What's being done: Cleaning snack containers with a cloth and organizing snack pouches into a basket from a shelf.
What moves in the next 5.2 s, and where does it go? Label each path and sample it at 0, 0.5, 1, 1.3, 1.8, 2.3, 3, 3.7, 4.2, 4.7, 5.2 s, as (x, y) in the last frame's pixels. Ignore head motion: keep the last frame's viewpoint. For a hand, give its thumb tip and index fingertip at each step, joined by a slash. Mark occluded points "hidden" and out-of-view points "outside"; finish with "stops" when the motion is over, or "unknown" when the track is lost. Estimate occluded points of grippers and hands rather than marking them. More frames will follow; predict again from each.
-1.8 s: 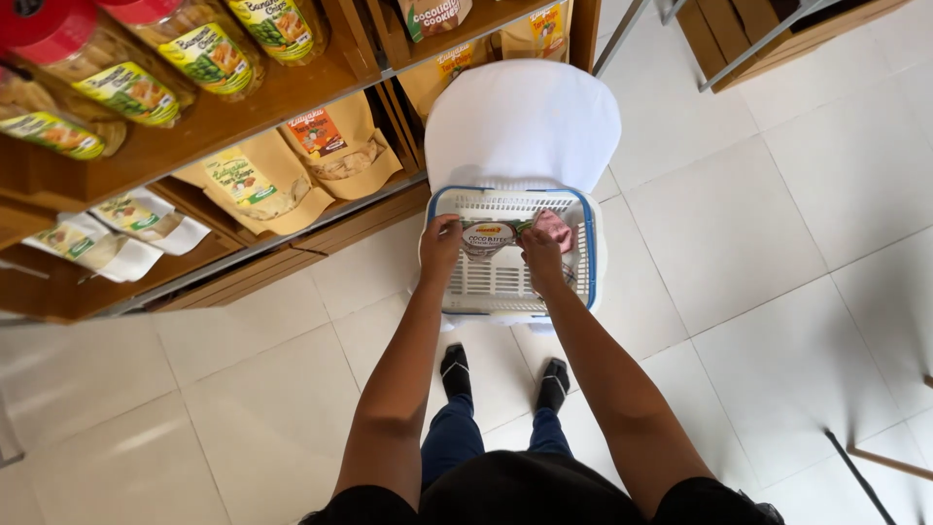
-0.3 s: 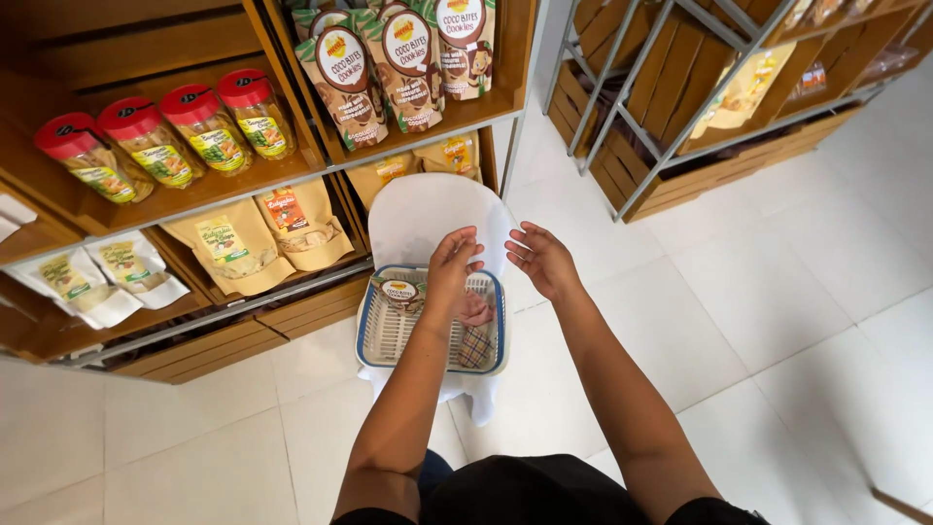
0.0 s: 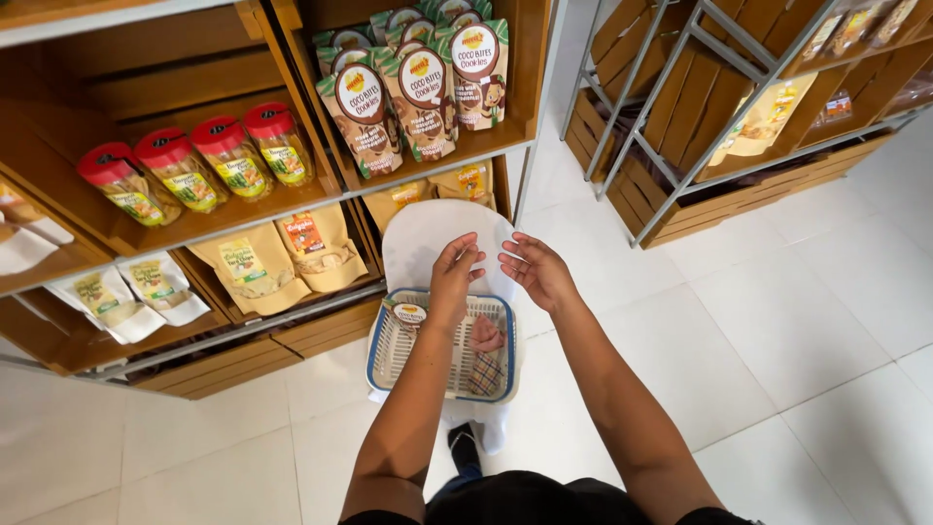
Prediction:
Coco Bites cookie pouch: (423, 99) (423, 99) (423, 99) (418, 89) (440, 110) (456, 193) (463, 319) (424, 335) (426, 329) (422, 320) (400, 326)
left hand: (475, 249)/(476, 237) (443, 185)/(442, 174) (418, 135)/(410, 125) (405, 90)/(390, 86) (415, 111)/(414, 103) (416, 183)/(417, 176) (436, 304)/(434, 303) (397, 313)/(400, 319) (404, 310)/(406, 315) (404, 297)/(405, 300) (453, 253)/(455, 245)
right hand: (522, 243)/(517, 236) (495, 194)/(491, 188) (475, 132)/(472, 129) (453, 84)/(456, 79) (467, 94)/(466, 96) (490, 180)/(489, 183) (496, 307)/(496, 308) (451, 327)/(451, 326) (450, 327)/(450, 324) (453, 316)/(454, 311) (496, 265)/(492, 260)

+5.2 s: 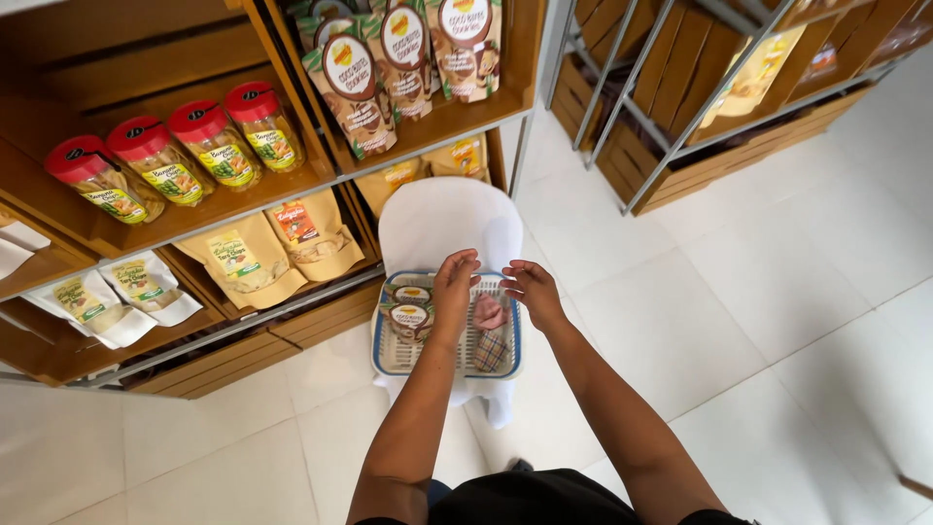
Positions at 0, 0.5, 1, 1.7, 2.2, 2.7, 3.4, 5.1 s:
Coco Bites cookie pouch: (466, 41) (466, 41) (466, 41) (487, 28) (489, 58) (508, 107) (488, 272) (432, 329)
left hand: (473, 262)/(474, 252) (501, 235)/(505, 229) (494, 152)/(492, 140) (482, 45)/(456, 47) (464, 53)/(461, 63) (469, 95)/(470, 98) (438, 258)/(444, 255) (415, 329)/(410, 323)
right hand: (518, 270)/(512, 263) (560, 250)/(554, 239) (558, 165)/(558, 155) (516, 34)/(526, 33) (514, 45)/(515, 47) (532, 106)/(533, 109) (522, 265)/(520, 268) (461, 341)/(476, 331)

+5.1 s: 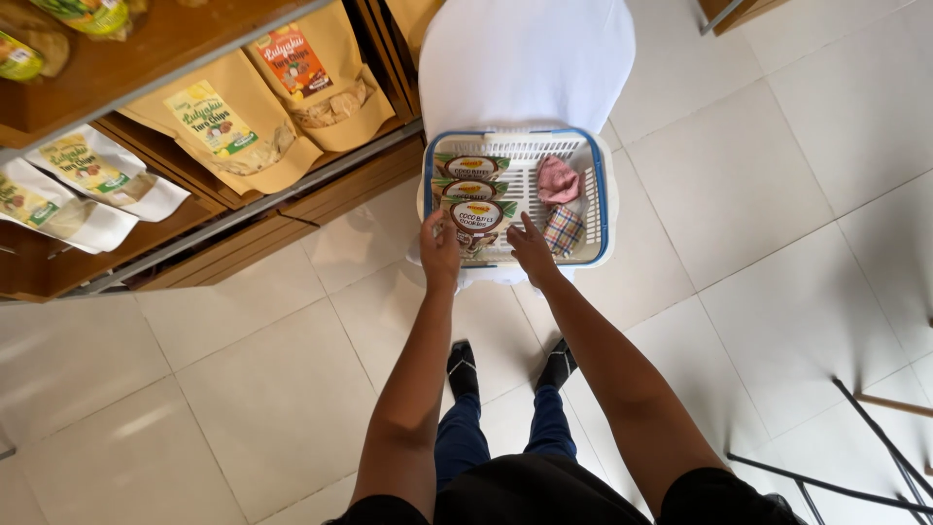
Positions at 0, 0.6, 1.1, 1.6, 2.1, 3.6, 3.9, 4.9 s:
Coco Bites cookie pouch: (477, 223) (452, 250) stops
left hand: (452, 223)/(443, 213) (611, 180)/(615, 158) (696, 197)/(701, 165) (595, 28)/outside outside outside outside outside
right hand: (509, 231)/(525, 213) (619, 207)/(610, 187) (772, 222)/(754, 191) (707, 78)/(691, 51) outside outside outside outside

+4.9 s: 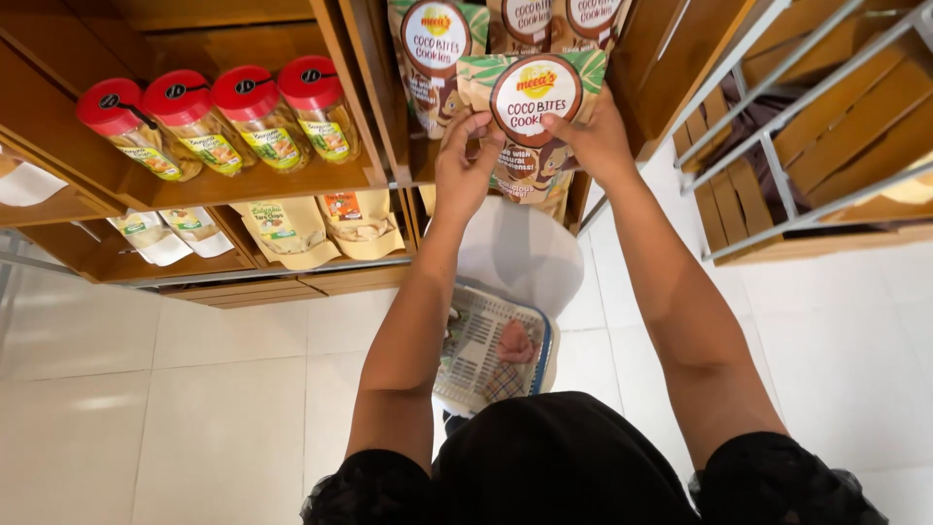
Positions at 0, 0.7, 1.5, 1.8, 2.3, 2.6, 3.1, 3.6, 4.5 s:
pair of Coco Bites cookie pouches: (534, 121) (528, 318) (503, 357) (508, 352) (502, 342) (479, 337) stops
left hand: (501, 141)/(490, 122) (506, 312)/(499, 301) (493, 346)/(475, 327) (497, 342)/(482, 321) (486, 337)/(486, 325) (482, 339)/(486, 325) (455, 362)/(453, 335) (422, 293)/(422, 266) (428, 117)/(428, 97)
right hand: (547, 123)/(570, 87) (547, 328)/(562, 312) (526, 363)/(529, 359) (531, 353)/(534, 355) (524, 343)/(536, 333) (525, 339)/(533, 323) (533, 360)/(534, 340) (513, 298)/(521, 269) (486, 83)/(498, 75)

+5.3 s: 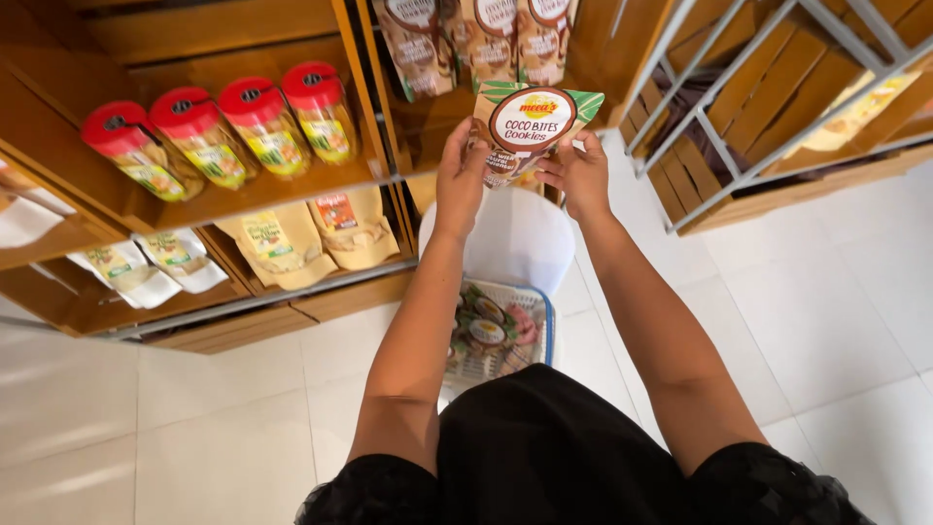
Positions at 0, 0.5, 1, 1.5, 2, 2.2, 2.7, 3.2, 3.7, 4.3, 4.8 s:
Coco Bites cookie pouch: (529, 130) (531, 317) (506, 351) (499, 335) (466, 344) stops
plaid cloth: (513, 362) (513, 362) (513, 362) (513, 362) (527, 360) (524, 364) (528, 336) (576, 342) (519, 250) (477, 122) (413, 122)
left hand: (484, 147)/(470, 125) (497, 317)/(485, 305) (486, 349)/(471, 329) (487, 346)/(481, 325) (506, 358)/(509, 346) (508, 359)/(513, 351) (513, 348)/(514, 333) (578, 343)/(563, 311) (522, 248)/(521, 228) (478, 153)/(480, 137) (453, 134)/(434, 119)
right hand: (568, 142)/(565, 139) (564, 313)/(562, 311) (537, 358)/(537, 356) (523, 353)/(525, 353) (532, 364)/(534, 363) (528, 366)/(532, 368) (543, 347)/(537, 345) (598, 332)/(588, 339) (533, 250)/(543, 226) (482, 131)/(492, 111) (458, 102)/(461, 95)

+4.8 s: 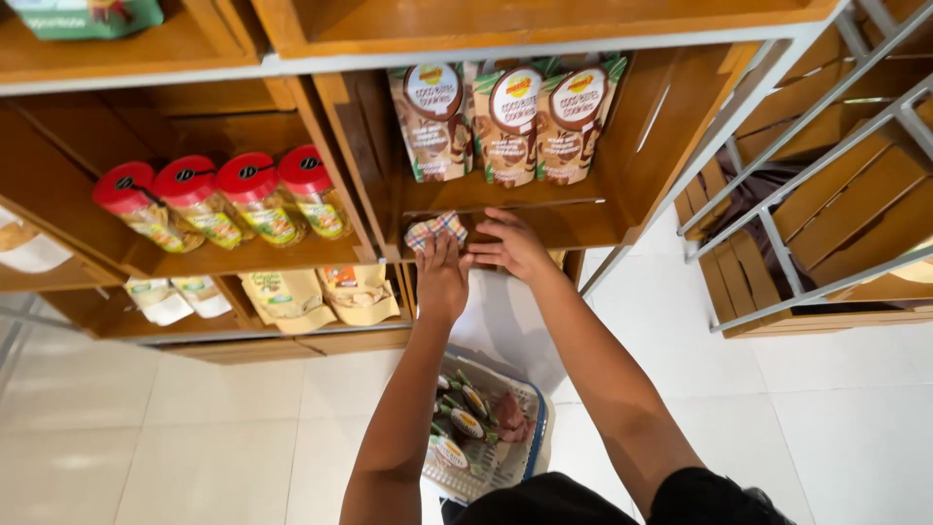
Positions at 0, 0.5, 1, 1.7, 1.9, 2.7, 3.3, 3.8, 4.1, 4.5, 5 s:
Coco Bites cookie pouch: (573, 118) (573, 118) (570, 118) (557, 207) (560, 284) (531, 403) (511, 398) (515, 383) (509, 376) stops
left hand: (470, 256)/(456, 234) (577, 159)/(567, 132) (581, 107)/(573, 94) (520, 247)/(522, 223) (502, 331)/(511, 310) (507, 405)/(516, 400) (490, 387)/(495, 381) (485, 384)/(489, 375) (494, 386)/(501, 376) (505, 379)/(514, 367) (480, 336)/(481, 316)
right hand: (484, 220)/(493, 206) (594, 184)/(595, 172) (601, 181)/(597, 171) (602, 255)/(622, 226) (586, 334)/(591, 318) (568, 432)/(571, 433) (539, 407)/(541, 406) (537, 401)/(551, 397) (536, 400)/(546, 391) (559, 401)/(565, 385) (555, 344)/(560, 329)

